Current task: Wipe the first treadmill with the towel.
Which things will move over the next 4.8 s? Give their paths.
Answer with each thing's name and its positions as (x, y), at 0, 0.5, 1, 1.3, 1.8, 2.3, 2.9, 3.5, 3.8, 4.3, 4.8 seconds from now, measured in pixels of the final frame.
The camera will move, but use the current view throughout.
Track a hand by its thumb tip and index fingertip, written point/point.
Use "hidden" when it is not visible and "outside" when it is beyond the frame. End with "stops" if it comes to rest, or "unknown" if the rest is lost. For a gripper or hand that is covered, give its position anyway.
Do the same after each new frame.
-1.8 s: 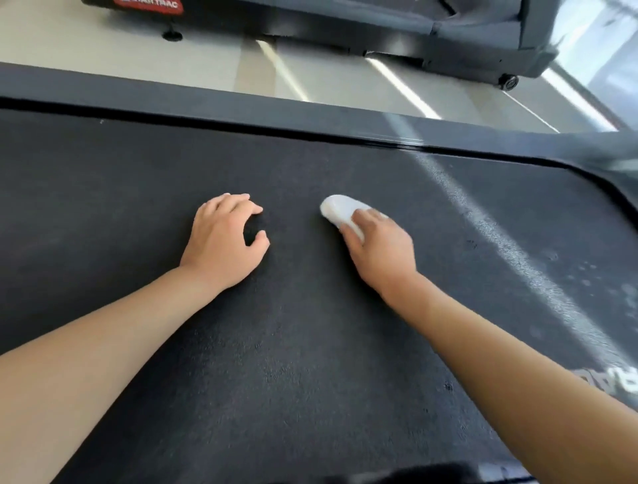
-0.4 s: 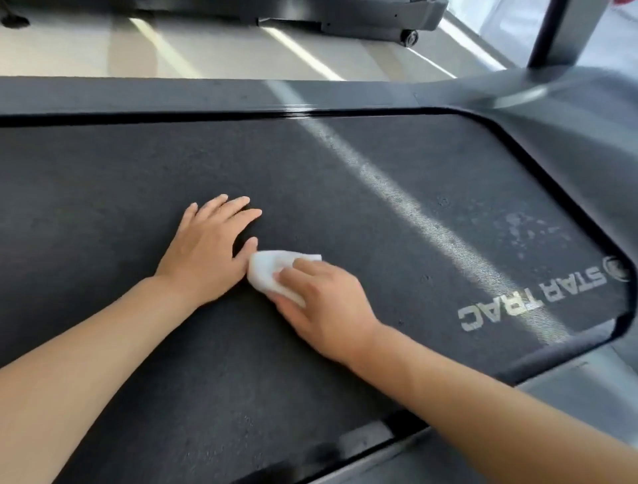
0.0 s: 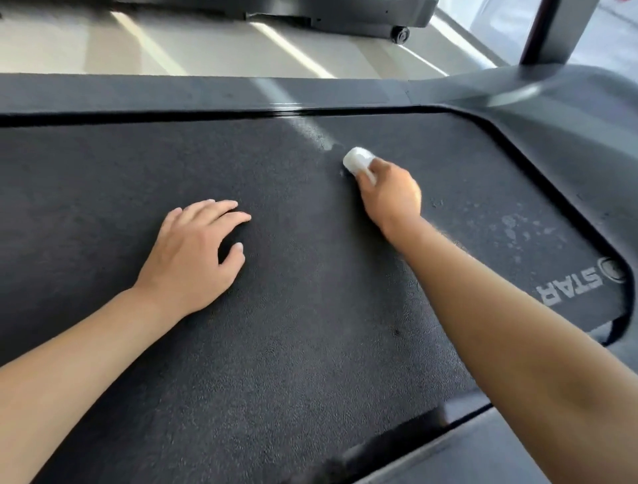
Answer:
white folded towel: (360, 164) (350, 157) (290, 196) (298, 120) (334, 195) (227, 422) (295, 364) (239, 439) (333, 436) (271, 469) (457, 353)
left hand: (238, 249)/(245, 225) (195, 212)/(206, 189) (194, 211)/(206, 187) (195, 211)/(207, 188) (189, 210)/(204, 192) (186, 315)/(212, 282) (274, 306)/(289, 276) (245, 287)/(271, 265) (254, 331)/(278, 307) (251, 340)/(275, 313) (254, 342)/(271, 307)
right hand: (360, 169)/(370, 181) (351, 163)/(366, 176) (297, 208)/(304, 207) (299, 127)/(307, 134) (334, 202)/(349, 212) (241, 454)/(240, 423) (302, 395)/(303, 373) (249, 466)/(262, 438) (345, 463)/(333, 435) outside/(291, 466) (462, 359)/(474, 365)

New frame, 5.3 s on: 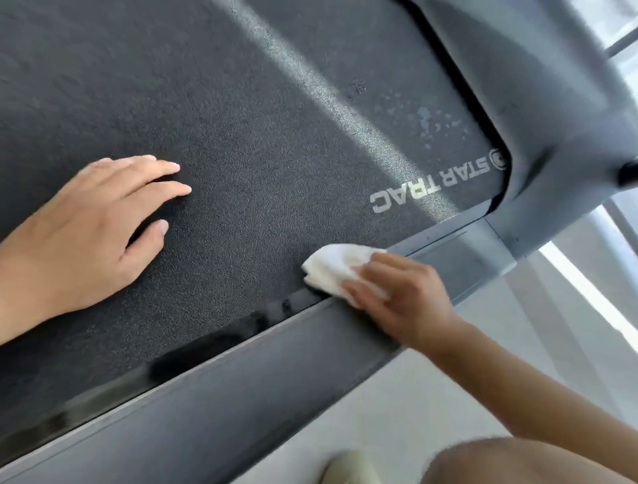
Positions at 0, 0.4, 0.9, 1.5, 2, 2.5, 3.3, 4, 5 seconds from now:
white folded towel: (341, 269) (226, 321) (259, 147) (312, 74) (279, 49) (172, 78) (95, 34) (101, 163) (239, 27)
left hand: (164, 223)/(183, 190) (178, 218)/(197, 185) (171, 215)/(185, 183) (168, 163)/(173, 134) (139, 125)/(139, 95) (134, 124)/(121, 87) (102, 127)/(109, 105) (70, 153)/(98, 126) (73, 158)/(75, 111)
right hand: (348, 275)/(363, 284) (235, 338)/(252, 332) (259, 161)/(277, 162) (310, 84)/(323, 97) (281, 57)/(295, 61) (181, 94)/(201, 97) (104, 46)/(141, 66) (92, 183)/(131, 200) (246, 36)/(261, 54)

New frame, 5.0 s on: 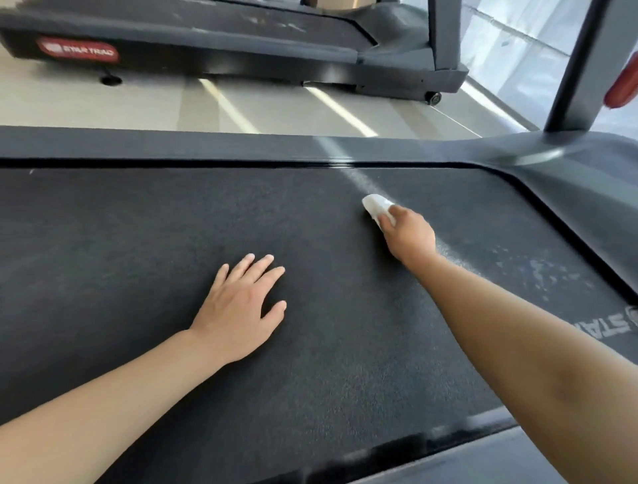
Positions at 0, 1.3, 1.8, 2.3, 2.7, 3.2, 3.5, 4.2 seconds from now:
white folded towel: (379, 209) (384, 203) (285, 283) (301, 228) (255, 345) (378, 340) (480, 241) (533, 230)
left hand: (282, 297)/(281, 264) (314, 262)/(307, 244) (259, 287)/(265, 265) (218, 312)/(216, 284) (218, 314)/(218, 286) (338, 309)/(340, 285) (399, 293)/(397, 275) (405, 277)/(393, 255)
right hand: (384, 215)/(391, 223) (389, 208)/(398, 216) (286, 298)/(299, 299) (300, 238)/(315, 244) (265, 365)/(263, 354) (389, 355)/(385, 348) (483, 247)/(490, 254) (533, 236)/(545, 251)

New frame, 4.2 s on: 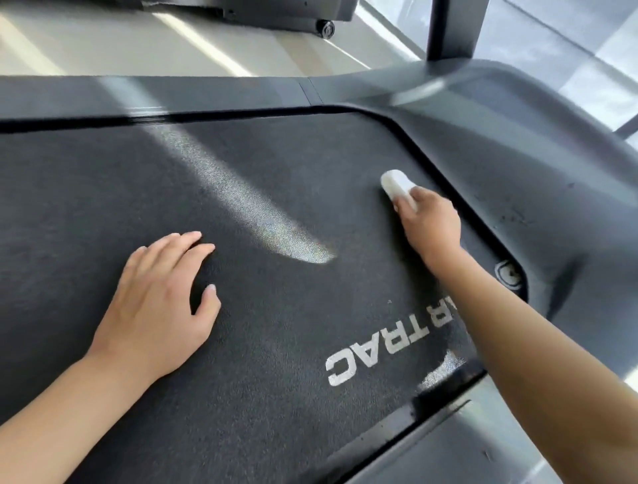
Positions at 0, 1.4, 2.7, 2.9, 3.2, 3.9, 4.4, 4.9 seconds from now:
white folded towel: (399, 189) (429, 232) (328, 121) (197, 140) (234, 182) (183, 225) (288, 348) (452, 297)
left hand: (211, 289)/(207, 252) (234, 311)/(238, 275) (231, 303)/(228, 260) (230, 303)/(228, 260) (231, 303)/(228, 260) (218, 304)/(215, 279) (224, 310)/(228, 278) (231, 308)/(232, 274)
right hand: (398, 197)/(414, 213) (429, 240)/(447, 259) (332, 131)/(339, 139) (206, 152)/(224, 164) (244, 190)/(250, 188) (191, 241)/(209, 242) (289, 370)/(299, 361) (454, 308)/(464, 309)

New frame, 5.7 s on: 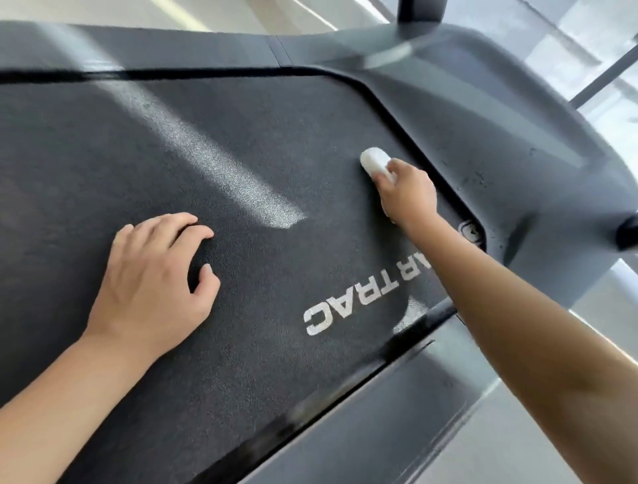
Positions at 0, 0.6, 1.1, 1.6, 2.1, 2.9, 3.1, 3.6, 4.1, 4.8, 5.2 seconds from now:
white folded towel: (378, 165) (347, 200) (203, 126) (297, 144) (95, 316) (102, 218) (147, 135) (8, 185) outside outside (25, 159)
left hand: (205, 268)/(205, 238) (179, 268)/(172, 229) (171, 262)/(162, 230) (84, 301)/(102, 255) (18, 309)/(49, 259) outside outside outside outside outside outside
right hand: (378, 171)/(386, 178) (350, 211)/(362, 219) (211, 139)/(227, 153) (300, 154)/(317, 172) (102, 344)/(124, 329) (107, 231)/(141, 231) (145, 145)/(172, 153) (20, 192)/(56, 192) outside outside (39, 173)/(79, 187)

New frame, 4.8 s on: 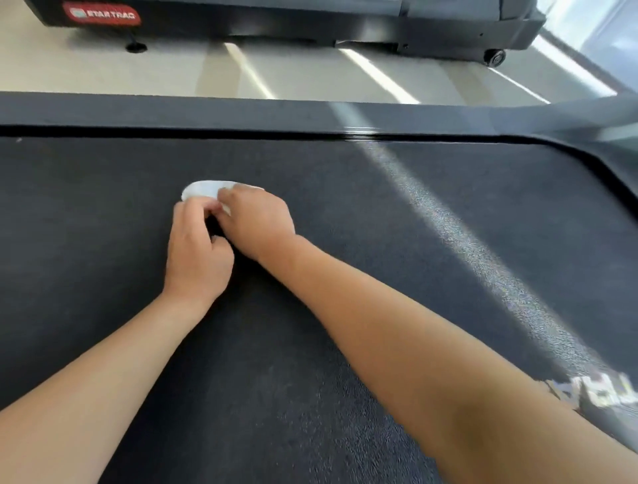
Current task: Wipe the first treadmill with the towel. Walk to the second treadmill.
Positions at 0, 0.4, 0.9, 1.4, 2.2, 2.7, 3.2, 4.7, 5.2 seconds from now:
white folded towel: (212, 193) (327, 193) (260, 292) (276, 323) (375, 241) (315, 242) (263, 362) hidden hidden
left hand: (210, 244)/(219, 210) (193, 322)/(209, 280) (182, 325)/(197, 286) (230, 311)/(242, 277) (274, 304)/(279, 275) (177, 333)/(188, 295) outside/(88, 441) unknown
right hand: (220, 205)/(225, 213) (332, 203)/(347, 217) (271, 309)/(273, 294) (284, 347)/(295, 338) (380, 256)/(395, 266) (318, 257)/(330, 242) (264, 386)/(281, 364) unknown

